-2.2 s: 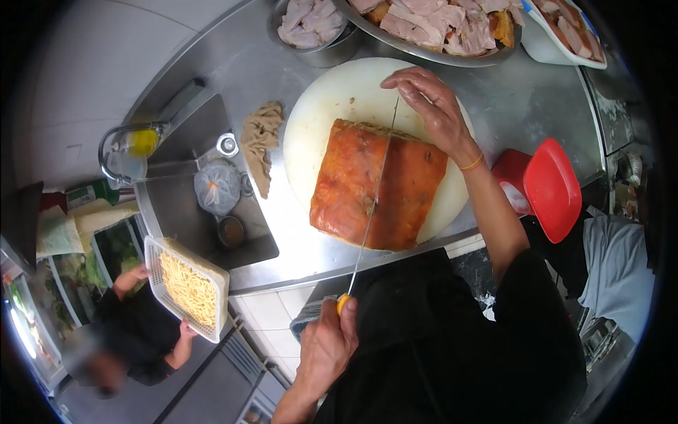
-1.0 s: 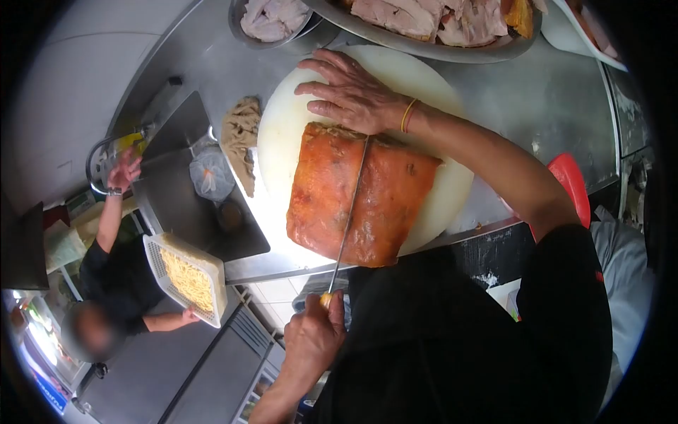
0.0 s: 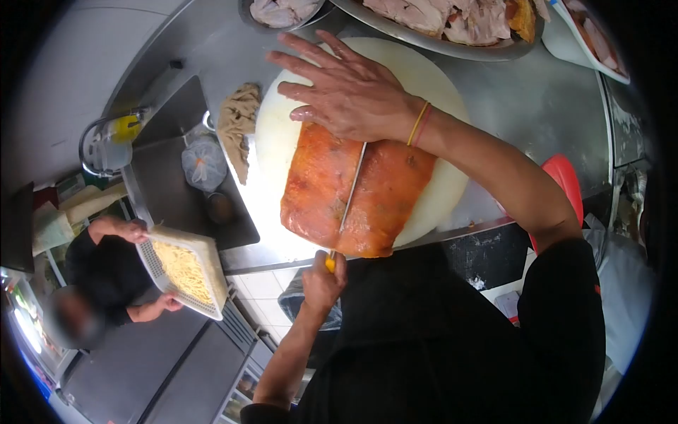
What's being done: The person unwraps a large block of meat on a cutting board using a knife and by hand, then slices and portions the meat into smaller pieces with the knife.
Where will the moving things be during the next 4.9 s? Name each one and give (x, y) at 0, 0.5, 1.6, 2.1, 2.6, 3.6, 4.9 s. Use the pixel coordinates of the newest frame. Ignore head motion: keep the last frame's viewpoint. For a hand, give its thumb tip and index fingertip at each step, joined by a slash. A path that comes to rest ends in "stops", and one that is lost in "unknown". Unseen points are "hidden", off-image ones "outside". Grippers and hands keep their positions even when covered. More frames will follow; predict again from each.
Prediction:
long knife with yellow handle: (351, 196) (347, 208) (350, 251) (350, 255) (348, 256) (310, 167) (319, 175)
roast pork slab: (357, 191) (357, 191) (357, 191) (357, 191) (357, 191) (378, 200) (373, 218)
large steel bowl of sliced pork: (445, 22) (445, 22) (445, 22) (445, 22) (445, 22) (445, 22) (546, 124)
left hand: (341, 254)/(330, 261) (341, 255)/(329, 268) (348, 280)/(337, 283) (344, 273)/(335, 283) (346, 275)/(337, 289) (281, 218)/(266, 226) (301, 239)/(284, 241)
right hand: (300, 116)/(285, 90) (313, 100)/(291, 73) (316, 133)/(303, 102) (315, 140)/(300, 113) (357, 244)/(354, 176) (412, 227)/(346, 207) (510, 167)/(519, 165)

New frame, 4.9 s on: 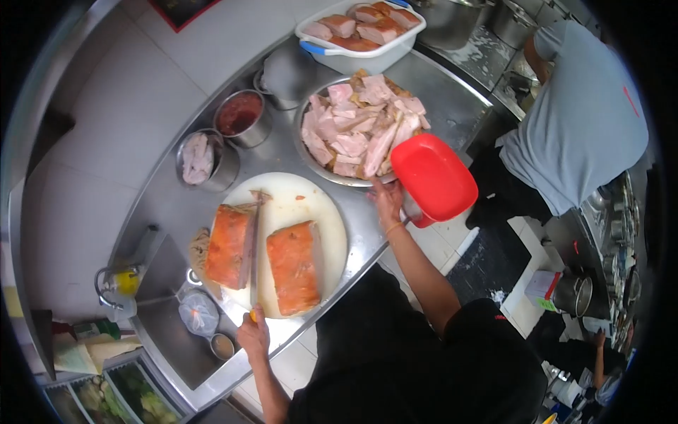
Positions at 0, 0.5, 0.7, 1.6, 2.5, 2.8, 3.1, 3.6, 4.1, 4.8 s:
long knife with yellow handle: (255, 260) (255, 257) (258, 257) (260, 260) (260, 311) (256, 316) (262, 307) (261, 310) (265, 315) (268, 325)
roast pork slab: (295, 267) (295, 267) (295, 267) (295, 267) (302, 270) (290, 249) (286, 249) (289, 252) (302, 275) (301, 251)
large steel bowl of sliced pork: (360, 129) (345, 128) (341, 125) stops
red kitchen scale: (431, 180) (431, 180) (431, 180) (450, 127) (444, 125) stops
left hand: (258, 305)/(255, 320) (261, 304)/(258, 318) (264, 303)/(258, 317) (267, 310)/(269, 329) (281, 359)/(295, 365) (280, 365)/(298, 369) (278, 359)/(297, 366) (275, 362)/(294, 369) (277, 364)/(292, 369) (281, 373)/(295, 379)
right hand: (373, 177)/(388, 171) (345, 168)/(356, 169) (351, 182)/(360, 172) (448, 155)/(452, 138) (316, 269)/(273, 279) (304, 267)/(268, 245) (302, 270)/(262, 236) (305, 274)/(281, 245) (308, 292)/(267, 271) (295, 273)/(282, 252)

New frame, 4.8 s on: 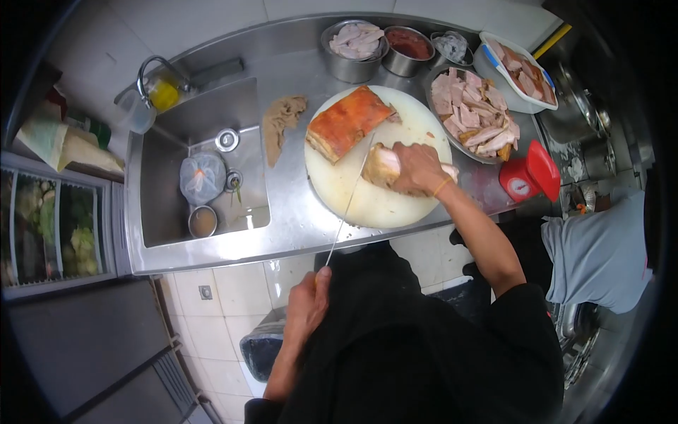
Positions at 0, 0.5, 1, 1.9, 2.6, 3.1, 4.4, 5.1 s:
long knife with yellow handle: (347, 208) (365, 193) (367, 189) (359, 199) (363, 189) (344, 227) (342, 221) (315, 236)
roast pork slab: (407, 171) (409, 182) (409, 183) (408, 184) (410, 183) (417, 186) (407, 183) (380, 185)
browned pork trimming: hidden hidden hidden (368, 167) (368, 167) (363, 161) hidden (417, 174)
left hand: (325, 268)/(322, 287) (343, 243)/(333, 263) (344, 250)/(331, 272) (339, 250)/(327, 274) (350, 235)/(336, 254) (320, 280)/(308, 303) (311, 277)/(300, 298) (283, 291)/(278, 307)
right hand: (401, 181)/(401, 157) (385, 184)/(390, 154) (385, 181)/(389, 155) (384, 180)/(388, 155) (381, 180)/(388, 154) (366, 174)/(358, 165) (433, 203)/(439, 176) (415, 191)/(398, 161)

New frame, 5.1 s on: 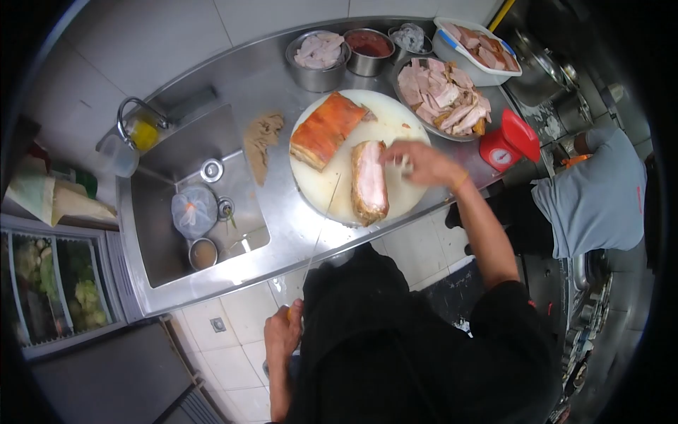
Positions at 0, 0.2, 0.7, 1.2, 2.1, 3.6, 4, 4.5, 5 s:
long knife with yellow handle: (317, 242) (319, 242) (319, 237) (320, 222) (328, 224) (343, 201) (359, 171) (363, 152) (357, 169)
roast pork slab: (369, 182) (369, 182) (369, 182) (365, 186) (386, 157) (396, 153) stops
browned pork trimming: (400, 162) (372, 109) (412, 111) hidden hidden hidden hidden hidden hidden
left hand: (296, 301)/(294, 318) (302, 300)/(301, 320) (307, 296)/(308, 318) (311, 291)/(313, 313) (312, 283)/(311, 303) (329, 257)/(325, 281) (344, 227)/(334, 257) (354, 197)/(343, 224) (355, 224)/(339, 243)
right hand: (402, 179)/(381, 154) (375, 120)/(364, 107) (402, 127)/(404, 120) (387, 188)/(352, 179) (384, 165)/(391, 140) (376, 154)/(380, 123) (375, 155)/(379, 126) (375, 156)/(376, 129) (369, 152)/(376, 128)

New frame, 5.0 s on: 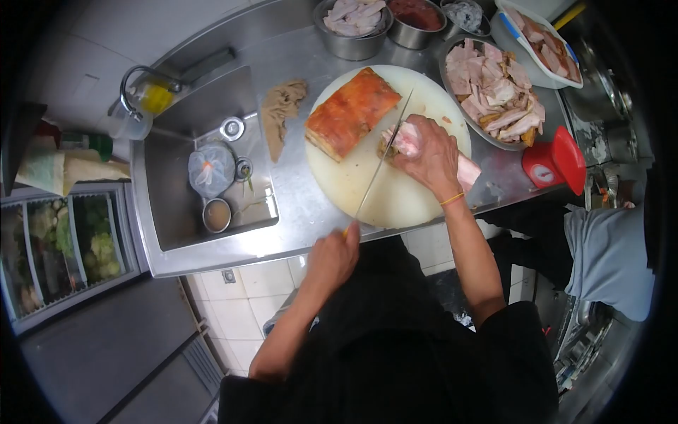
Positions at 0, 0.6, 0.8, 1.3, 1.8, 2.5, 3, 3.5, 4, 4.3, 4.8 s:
long knife with yellow handle: (379, 167) (375, 175) (366, 190) (354, 209) (338, 213) (322, 191) (333, 195) (339, 200) (352, 204) (372, 203) (394, 215)
roast pork slab: (430, 156) (431, 158) (432, 159) (424, 186) (414, 193) (410, 193) (410, 193) (410, 193) (405, 175) stops
thin pork trimming: hidden (381, 140) (381, 140) (381, 140) (381, 140) (397, 111) (430, 93) hidden hidden hidden hidden
left hand: (365, 233)/(346, 246) (351, 228)/(338, 226) (336, 257)/(327, 255) (322, 272)/(314, 275) (310, 272)/(306, 287) (309, 269)/(318, 287) (326, 275)/(336, 293) (328, 274)/(333, 297) (331, 266)/(331, 289) (336, 276)/(332, 298) (360, 286)/(348, 307)
right hand: (397, 151)/(409, 122) (399, 156)/(408, 125) (401, 156)/(410, 124) (391, 192)/(398, 161) (371, 212)/(374, 195) (365, 131)/(400, 104) (419, 104)/(429, 88) (439, 181)/(439, 121) (412, 205)/(430, 157) (446, 169)/(440, 158) (439, 212)/(443, 173)

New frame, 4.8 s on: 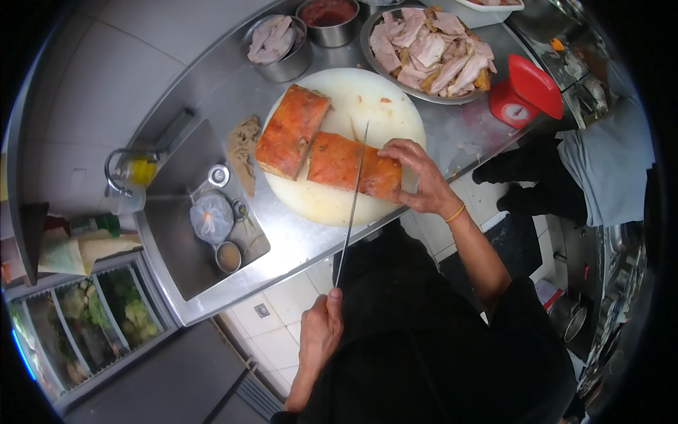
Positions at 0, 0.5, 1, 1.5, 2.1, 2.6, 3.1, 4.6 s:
long knife with yellow handle: (352, 212) (340, 209) (349, 207) (355, 209) (353, 212) (365, 158) (360, 176) (356, 194)
left hand: (334, 287)/(336, 309) (328, 289)/(333, 312) (332, 286)/(336, 310) (337, 287)/(337, 310) (338, 290)/(338, 314) (355, 213)/(350, 239) (351, 226)/(347, 249) (338, 251)/(332, 272)
right hand: (394, 194)/(384, 156) (379, 198)/(369, 157) (383, 167)/(379, 147) (401, 171)/(389, 152) (376, 195)/(371, 164) (380, 193)/(371, 166) (319, 85)/(328, 52) (379, 200)/(389, 140)

